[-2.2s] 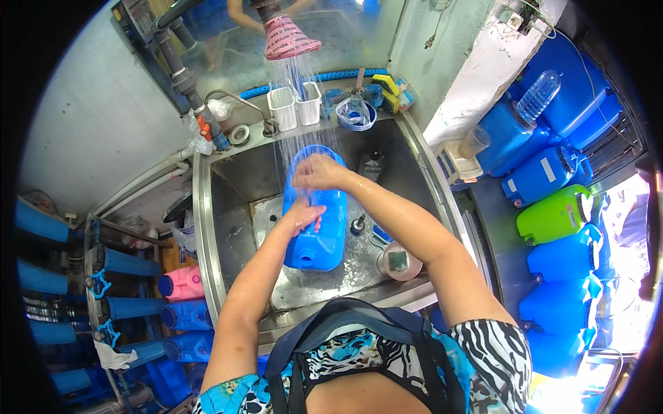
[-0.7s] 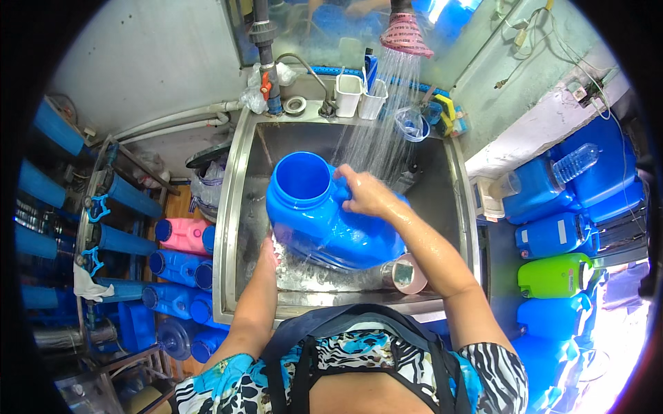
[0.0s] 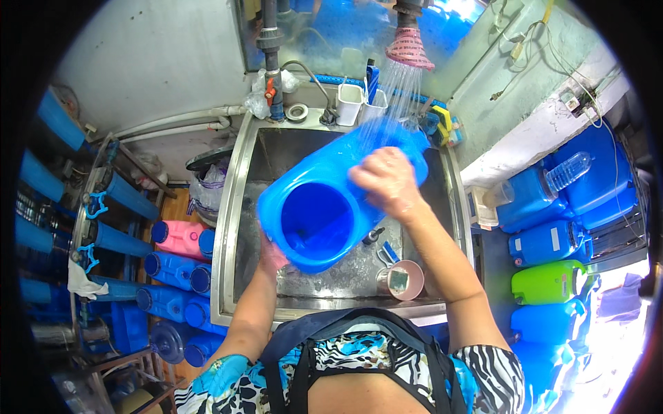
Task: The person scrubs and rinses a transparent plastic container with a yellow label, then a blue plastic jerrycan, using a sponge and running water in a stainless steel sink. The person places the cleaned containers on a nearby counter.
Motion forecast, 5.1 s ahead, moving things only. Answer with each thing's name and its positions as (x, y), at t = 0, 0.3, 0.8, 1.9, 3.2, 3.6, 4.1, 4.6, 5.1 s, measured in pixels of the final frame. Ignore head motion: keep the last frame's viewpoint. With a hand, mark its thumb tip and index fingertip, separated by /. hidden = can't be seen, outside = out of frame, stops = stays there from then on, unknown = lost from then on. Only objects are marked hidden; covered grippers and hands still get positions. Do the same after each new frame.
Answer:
blue plastic jerrycan: (340, 195) (359, 183) (349, 184) (364, 204) (361, 203) (345, 194) (384, 185) (384, 184) (396, 181)
left hand: (255, 221)/(280, 224) (250, 215)/(275, 211) (255, 219)/(283, 221) (354, 126)/(352, 118) (354, 106)/(347, 124) (395, 134)/(385, 121) (383, 130)/(383, 118) (369, 103)/(364, 96) (367, 92)/(367, 88)
right hand: (367, 186)/(359, 178) (425, 166)/(426, 155) (401, 157)/(399, 146) (379, 275)/(389, 258) (392, 257)/(397, 250) (389, 224)/(386, 223) (411, 227)/(407, 223) (415, 225)/(409, 220) unknown

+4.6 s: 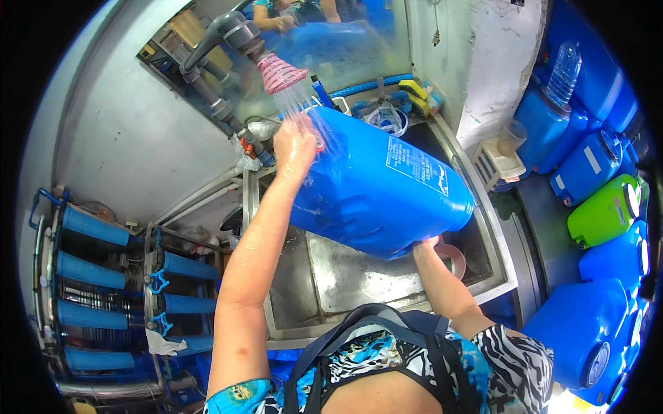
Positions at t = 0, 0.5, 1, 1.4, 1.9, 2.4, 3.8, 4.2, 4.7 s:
blue plastic jerrycan: (373, 184) (366, 181) (359, 193) (362, 188) (366, 190) (355, 194) (270, 202) (242, 198) (327, 193)
left hand: (309, 125)/(303, 121) (293, 120)/(298, 114) (271, 163)/(274, 151) (299, 125)/(297, 116) (333, 158)/(325, 139) (330, 160)/(323, 128) (188, 204)/(156, 173) (164, 242)/(138, 214) (255, 215)/(253, 196)

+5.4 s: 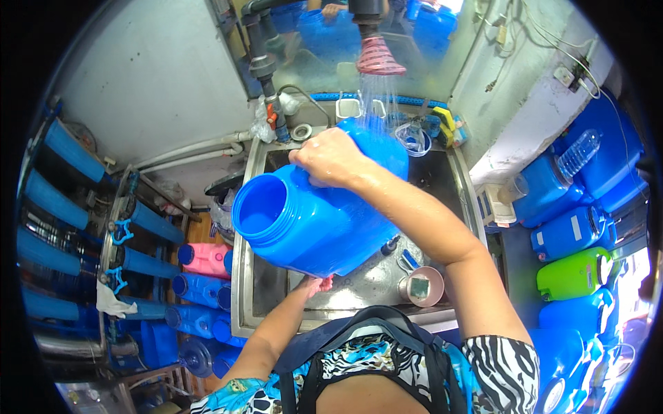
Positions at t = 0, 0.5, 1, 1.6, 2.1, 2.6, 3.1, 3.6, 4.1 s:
blue plastic jerrycan: (323, 205) (353, 212) (362, 186) (330, 199) (346, 188) (361, 194) (353, 192) (359, 192) (353, 195)
left hand: (327, 268)/(331, 273) (315, 237)/(316, 240) (266, 245)/(298, 241) (308, 252)/(337, 270) (273, 253)/(309, 252) (270, 251)/(308, 249) (270, 253)/(303, 256) (272, 253)/(304, 251) (273, 253)/(301, 257)
right hand: (313, 166)/(309, 161) (381, 200)/(374, 184) (423, 154)/(426, 150) (320, 145)/(318, 141) (388, 159)/(377, 145) (409, 163)/(403, 144) (403, 161)/(396, 149) (402, 159)/(395, 146) (406, 169)/(398, 157)

